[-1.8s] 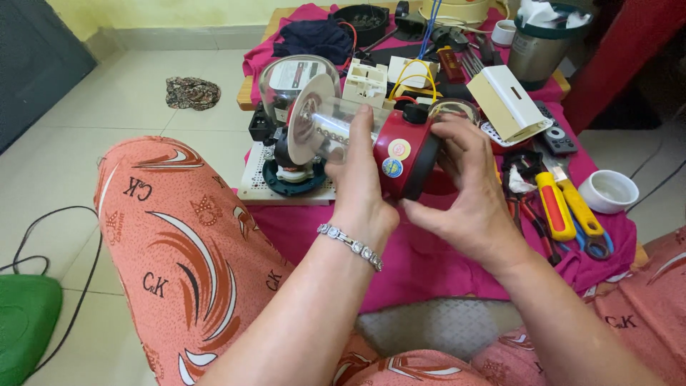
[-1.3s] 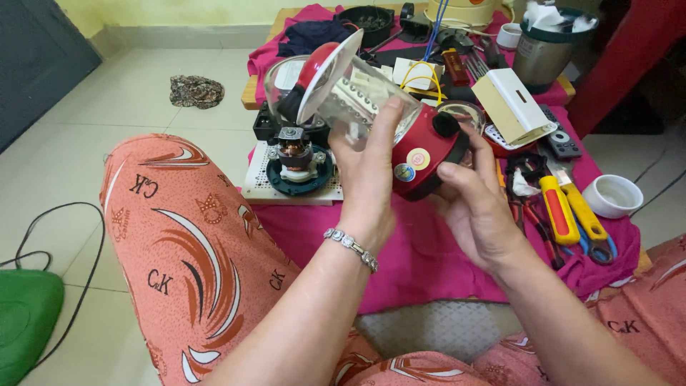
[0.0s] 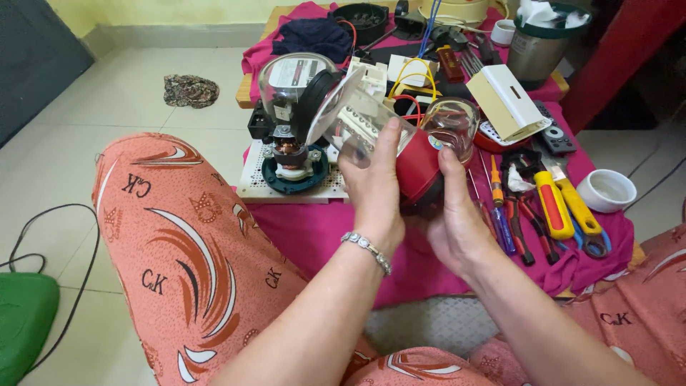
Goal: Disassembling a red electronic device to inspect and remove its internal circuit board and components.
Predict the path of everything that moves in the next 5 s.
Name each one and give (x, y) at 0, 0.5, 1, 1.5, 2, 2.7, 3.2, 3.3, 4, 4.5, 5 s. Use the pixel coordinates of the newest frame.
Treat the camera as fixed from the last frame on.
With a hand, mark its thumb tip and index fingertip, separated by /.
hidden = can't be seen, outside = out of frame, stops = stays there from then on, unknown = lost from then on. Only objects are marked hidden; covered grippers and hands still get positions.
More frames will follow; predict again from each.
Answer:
red LED lantern: (384, 142) (375, 142) (389, 126) (376, 144) (369, 149) (374, 154) (380, 153) (367, 145) (395, 165) (399, 153) (402, 146)
black round base cap with sticker: (433, 193) (442, 165) (433, 189) (421, 194) (421, 197) (424, 200) (433, 196) (424, 188) (454, 195) (439, 211) (471, 170)
left hand: (408, 116)/(357, 136) (387, 110)/(354, 150) (395, 138)/(374, 118) (382, 146)/(361, 149) (373, 144)/(370, 152) (398, 145)/(356, 160) (413, 145)/(355, 151) (389, 139)/(349, 157) (416, 150)/(381, 170) (430, 151)/(378, 148) (424, 140)/(398, 146)
right hand: (445, 132)/(420, 141) (400, 175)/(445, 120) (470, 139)/(406, 149) (438, 157)/(399, 166) (436, 159)/(399, 163) (437, 139)/(407, 170) (447, 129)/(400, 167) (443, 126)/(400, 168) (483, 141)/(458, 138) (461, 139)/(424, 147) (469, 118)/(448, 133)

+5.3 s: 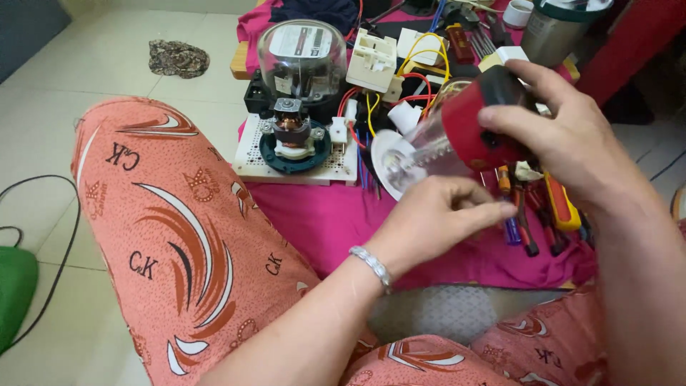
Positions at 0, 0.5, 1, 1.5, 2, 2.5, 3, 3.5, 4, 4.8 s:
red LED lantern: (450, 137) (438, 154) (427, 173) (434, 172) (430, 175) (431, 169) (446, 168) (440, 169) stops
black round base cap with sticker: (506, 105) (461, 100) (437, 111) (465, 120) (454, 118) (460, 106) (558, 122) (483, 208) (477, 196) (477, 196)
left hand: (506, 213)/(491, 222) (448, 186)/(414, 98) (460, 191)/(423, 112) (464, 196)/(442, 120) (466, 195)/(438, 105) (463, 193)/(430, 94) (463, 196)/(429, 98) (458, 193)/(420, 94) (459, 193)/(418, 93) (459, 190)/(413, 93)
right hand: (495, 119)/(507, 70) (438, 141)/(462, 65) (407, 142)/(435, 81) (448, 168)/(422, 99) (439, 167)/(431, 85) (445, 156)/(431, 79) (563, 87)/(539, 102) (477, 185)/(485, 173) (505, 102)/(476, 99) (480, 100)/(473, 83)

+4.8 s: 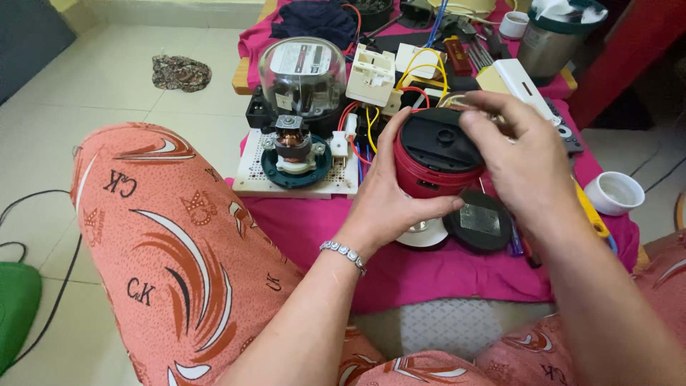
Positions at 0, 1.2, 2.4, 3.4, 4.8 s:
red LED lantern: (434, 184) (433, 183) (421, 190) (419, 181) (413, 191)
black inner battery cover: (443, 140) (442, 139) (430, 145) (422, 133) (418, 145)
left hand: (454, 208)/(405, 112) (457, 205)/(406, 112) (395, 133)/(411, 115) (387, 132)/(399, 107) (393, 101)/(395, 108)
right hand: (472, 119)/(464, 102) (463, 131)/(444, 108) (449, 134)/(444, 106) (459, 131)/(442, 95) (440, 140)/(432, 119)

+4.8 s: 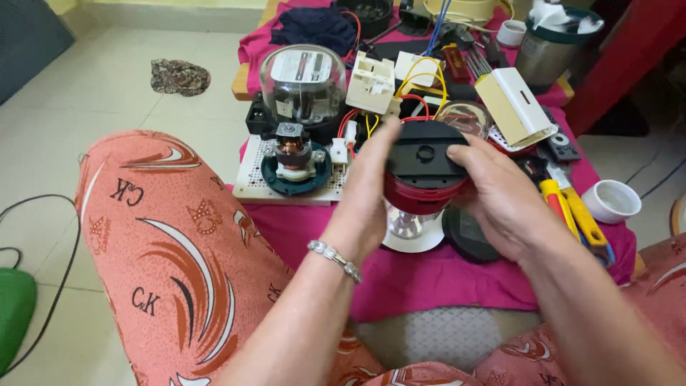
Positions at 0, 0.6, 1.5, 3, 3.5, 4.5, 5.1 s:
red LED lantern: (420, 198) (428, 218) (413, 215) (403, 225) (400, 197) (419, 219) (421, 220)
black inner battery cover: (426, 153) (429, 189) (398, 177) (391, 188) (412, 155) (430, 179) (475, 135)
left hand: (403, 110)/(402, 115) (408, 151)/(410, 127) (360, 165)/(357, 137) (357, 145)/(365, 153) (365, 127)/(392, 112) (378, 133)/(434, 143) (379, 136)/(427, 140)
right hand: (448, 148)/(439, 127) (464, 148)/(430, 141) (446, 163)/(421, 138) (417, 172)/(408, 142) (444, 142)/(429, 128) (445, 179)/(441, 159) (496, 124)/(480, 124)

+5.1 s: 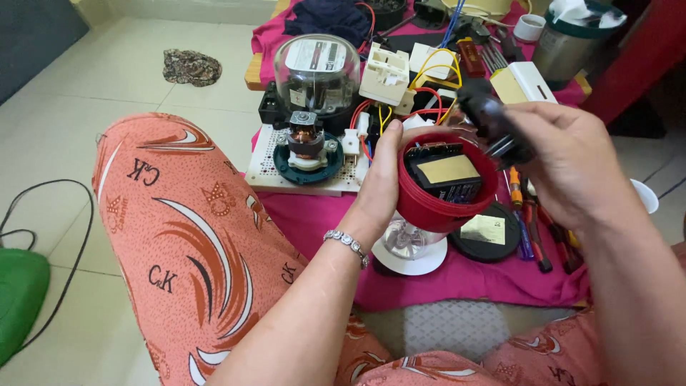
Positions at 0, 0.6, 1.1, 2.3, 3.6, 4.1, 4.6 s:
red LED lantern: (433, 210) (431, 215) (428, 219) (430, 220) (426, 231) stops
black inner battery cover: (493, 123) (497, 213) (506, 209) stops
black rechargeable battery: (448, 177) (443, 179) (440, 181) (525, 103) (486, 107) (474, 109) (490, 126)
small circuit board with wires: (433, 151) (429, 153) (428, 156) (432, 167) (429, 182) (428, 180) (430, 176)
left hand: (394, 126)/(441, 131) (391, 126)/(447, 134) (396, 131)/(450, 131) (416, 157)/(454, 146) (461, 147)/(467, 149) (456, 146)/(458, 160) (436, 141)/(435, 163)
right hand: (513, 115)/(496, 115) (502, 199)/(515, 191) (469, 197)/(473, 162) (568, 95)/(525, 79) (533, 94)/(486, 95) (524, 96)/(484, 104) (528, 118)/(502, 110)

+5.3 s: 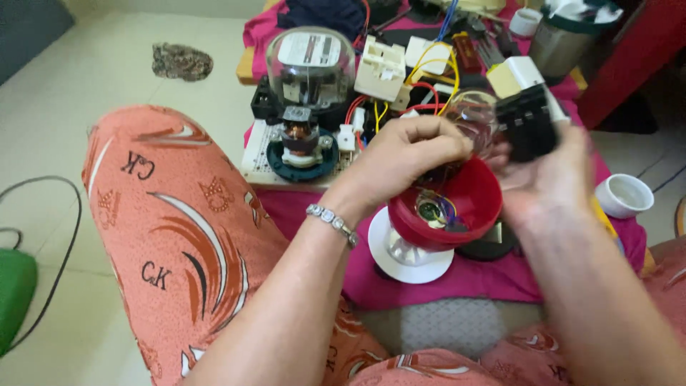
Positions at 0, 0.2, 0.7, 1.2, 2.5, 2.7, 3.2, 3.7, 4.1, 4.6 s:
black rechargeable battery: (526, 123) (567, 138) (543, 138) (532, 153) hidden hidden hidden hidden hidden hidden
small circuit board with wires: (437, 175) (427, 175) (425, 170) (425, 172) (422, 166) (426, 166) (428, 165) (440, 165) (436, 167) (459, 134)
left hand: (460, 147)/(463, 162) (459, 148)/(467, 151) (452, 146)/(460, 147) (451, 145)/(461, 147) (416, 108)/(444, 127) (435, 129)/(454, 127) (413, 175)/(447, 146) (434, 183)/(457, 133) (452, 199)/(462, 144) (451, 203)/(458, 148)
right hand: (560, 117)/(520, 114) (600, 129)/(566, 126) (576, 123)/(564, 131) (557, 145)/(546, 147) (462, 158)/(464, 144) (456, 162)/(462, 149) (459, 163)/(456, 150) (452, 177)/(468, 160) (471, 164)/(467, 154) (500, 139)/(496, 124)

